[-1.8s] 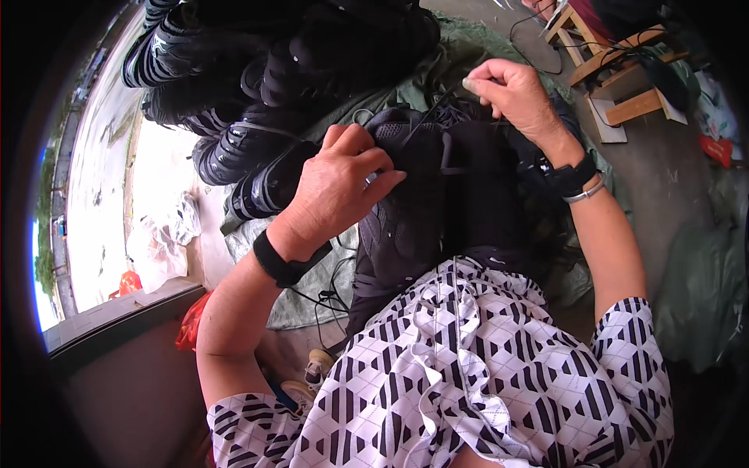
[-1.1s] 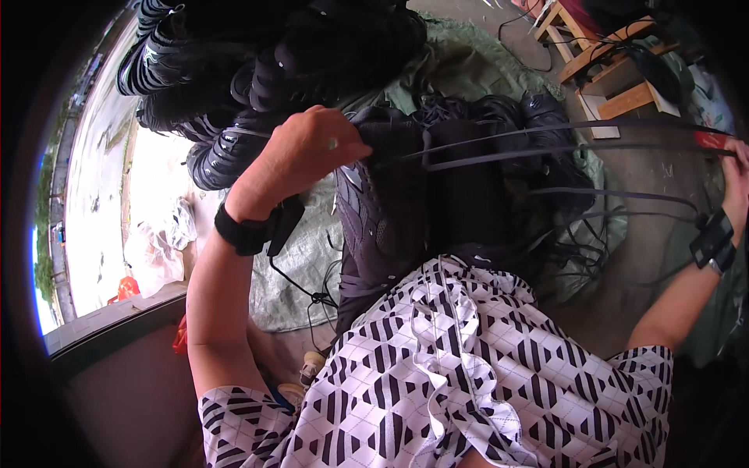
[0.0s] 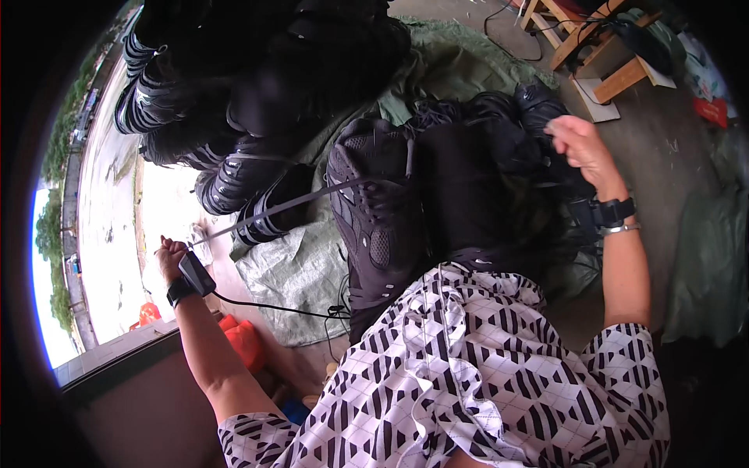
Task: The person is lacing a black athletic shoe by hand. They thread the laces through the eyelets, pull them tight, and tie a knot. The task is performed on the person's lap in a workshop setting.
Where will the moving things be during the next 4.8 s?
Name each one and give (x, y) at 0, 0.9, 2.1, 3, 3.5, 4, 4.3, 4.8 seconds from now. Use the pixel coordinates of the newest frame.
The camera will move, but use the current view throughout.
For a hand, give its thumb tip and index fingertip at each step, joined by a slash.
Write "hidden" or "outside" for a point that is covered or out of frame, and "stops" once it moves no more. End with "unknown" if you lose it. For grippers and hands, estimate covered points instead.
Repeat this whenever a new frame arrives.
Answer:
black athletic shoe upper: (374, 197) (379, 200) (381, 206) (383, 222) (378, 216) (378, 199) stops
dark flat shoelace: (293, 204) (379, 183) (373, 149) (361, 187) (369, 143) (399, 155) (371, 185) (373, 188)
left hand: (166, 227)/(169, 230) (342, 196)/(349, 203) (347, 186)/(349, 171) (340, 155)/(357, 159) (395, 158)/(400, 146) (288, 189)/(300, 172) (252, 188)/(268, 174) (217, 212)/(226, 202)
right hand: (556, 125)/(554, 131) (424, 166)/(426, 163) (434, 172)/(426, 169) (357, 185)/(356, 187) (363, 64)/(342, 111) (587, 63)/(574, 63) (478, 95)/(470, 99) (449, 183)/(453, 185)

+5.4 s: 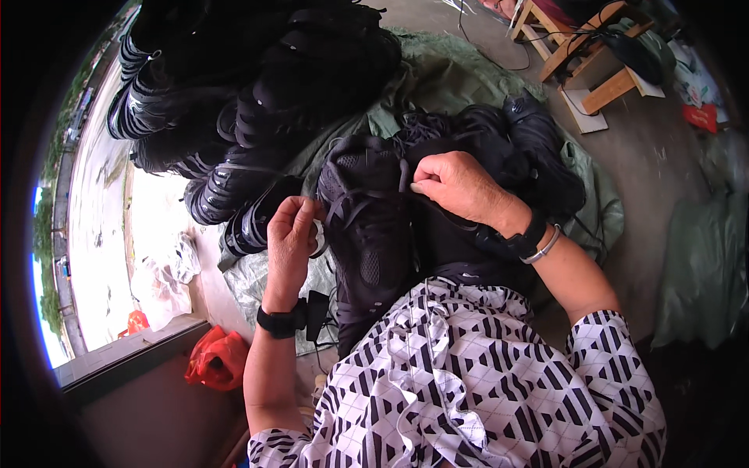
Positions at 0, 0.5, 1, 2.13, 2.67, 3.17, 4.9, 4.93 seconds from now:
black athletic shoe upper: (367, 214) (365, 212) (364, 214) (362, 215) (365, 214) (368, 215) (276, 256) (280, 251)
dark flat shoelace: (360, 201) (358, 199) (363, 200) (356, 200) (358, 197) (364, 201) (227, 252) (229, 247)
left hand: (307, 199)/(318, 209) (314, 201)/(322, 201) (332, 194)/(337, 204) (333, 193)/(336, 201) (339, 184)/(336, 205) (315, 193)/(328, 208) (232, 240)/(252, 213) (233, 240)/(252, 213)
right hand: (418, 184)/(425, 183) (415, 183)/(420, 180) (419, 181)/(411, 176) (362, 173)/(355, 168) (364, 177)/(360, 174) (445, 159)/(450, 156) (345, 177)/(342, 167) (347, 175)/(342, 165)

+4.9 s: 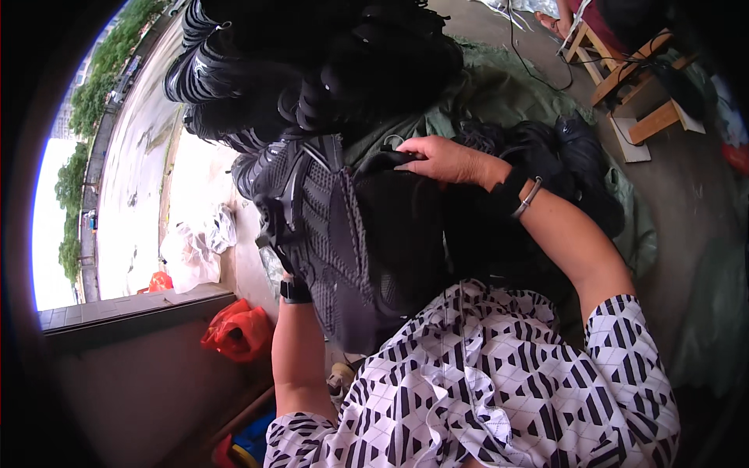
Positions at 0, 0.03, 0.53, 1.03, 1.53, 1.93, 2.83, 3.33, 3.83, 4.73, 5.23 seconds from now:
black athletic shoe upper: (322, 234) (327, 230) (405, 226) hidden hidden hidden hidden hidden hidden hidden hidden
dark flat shoelace: (274, 222) (277, 218) (390, 206) hidden hidden hidden hidden hidden hidden hidden hidden
black athletic shoe upper: (404, 228) (407, 226) (512, 154) (410, 214) (415, 217) (427, 219) (429, 211) (431, 208) (429, 202) (425, 187) (423, 204)
left hand: (280, 212)/(305, 190) (282, 212)/(305, 189) (362, 170)/(371, 167) (348, 184)/(364, 176) (393, 177)/(384, 143) (411, 199)/(398, 146) (445, 244)/(400, 186) (447, 248)/(414, 190) (439, 267)/(428, 216) (445, 262)/(459, 225) (493, 270)/(499, 234)
right hand: (403, 168)/(400, 159) (405, 167)/(400, 158) (499, 106)/(486, 100) (421, 141)/(415, 132) (422, 155)/(423, 147) (463, 194)/(456, 171) (439, 180)/(419, 166) (434, 175)/(422, 164) (513, 285)/(518, 276) (505, 273)/(510, 274) (507, 262)/(509, 260)

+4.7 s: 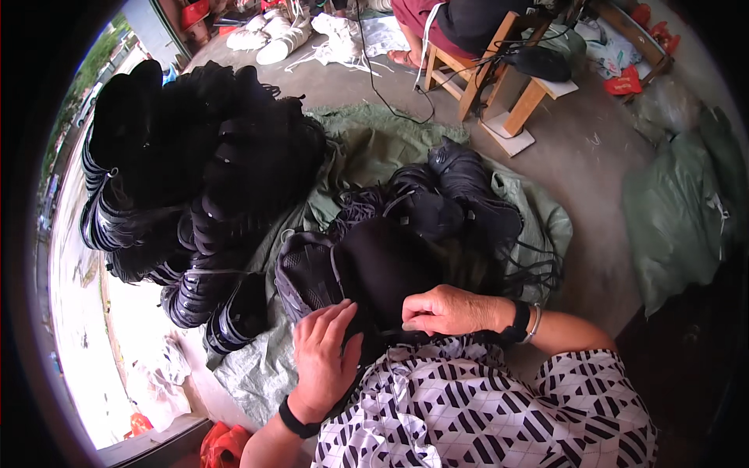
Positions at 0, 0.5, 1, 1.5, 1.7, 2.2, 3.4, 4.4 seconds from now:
black athletic shoe upper: (314, 284) (318, 299) stops
dark flat shoelace: (398, 331) (395, 330) (394, 295) (412, 285) (425, 287) (377, 300) (379, 297) (351, 296)
left hand: (354, 343)/(351, 309) (393, 337)/(388, 303) (327, 352)/(336, 366) (298, 367)/(305, 374) (289, 374)/(300, 384) (336, 356)/(333, 357) (326, 325)/(306, 292) (329, 324)/(313, 283)
right hand: (413, 329)/(419, 327) (406, 323)/(407, 321) (466, 222)/(466, 223) (559, 145)/(563, 155) (592, 132)/(591, 140) (479, 172)/(473, 164) (302, 274)/(303, 271) (354, 293)/(355, 291)

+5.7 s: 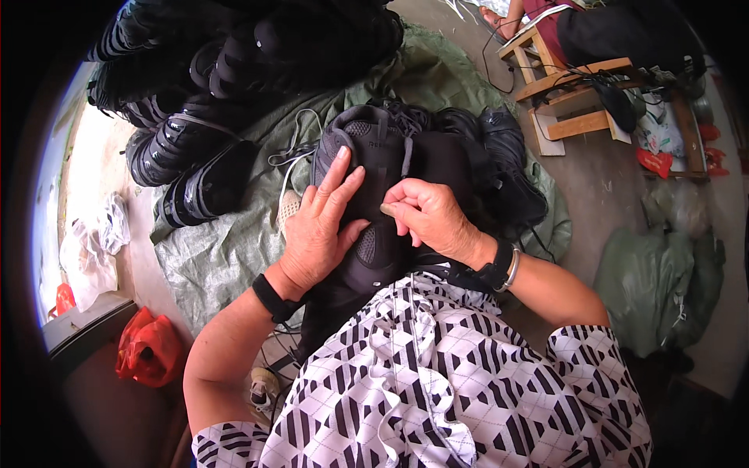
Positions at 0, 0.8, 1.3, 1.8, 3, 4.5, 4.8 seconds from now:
black athletic shoe upper: (369, 193) (364, 195) (360, 172) (364, 201) (364, 201) (363, 169) (359, 170)
dark flat shoelace: (383, 211) (380, 212) (363, 216) (402, 214) (389, 210) stops
left hand: (360, 228)/(365, 169) (348, 231)/(349, 187) (355, 222)/(352, 217) (86, 217)/(91, 226) (257, 186)/(273, 181) (384, 205)/(379, 201) (383, 208)/(378, 206)
right hand: (390, 210)/(391, 213) (383, 210)/(383, 213) (372, 214)/(372, 215) (577, 183)/(546, 174) (488, 175)/(478, 149) (396, 222)/(400, 221) (390, 221)/(395, 217)

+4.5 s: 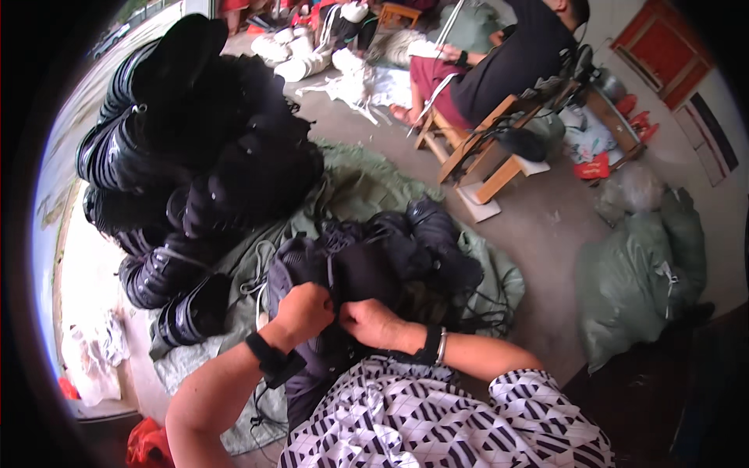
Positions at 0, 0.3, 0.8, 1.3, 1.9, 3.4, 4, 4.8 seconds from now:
black athletic shoe upper: (304, 287) (302, 288) (300, 293) (305, 303) (306, 304) (304, 287) (305, 281) (309, 301)
dark flat shoelace: (336, 316) (336, 316) (335, 326) (340, 314) (341, 319) (341, 303) (346, 304) (398, 279)
left hand: (328, 311)/(325, 308) (328, 313)/(326, 312) (328, 317)/(327, 315) (326, 311)/(327, 309) (328, 311)/(326, 308) (328, 310)/(325, 308) (331, 316)/(332, 312) (279, 294)/(291, 290)
right hand: (341, 321)/(344, 320) (336, 321)/(341, 318) (337, 325)/(337, 330) (342, 318)/(345, 317) (343, 318)/(343, 321) (338, 316)/(342, 311) (342, 321)/(343, 314) (508, 198)/(501, 200)

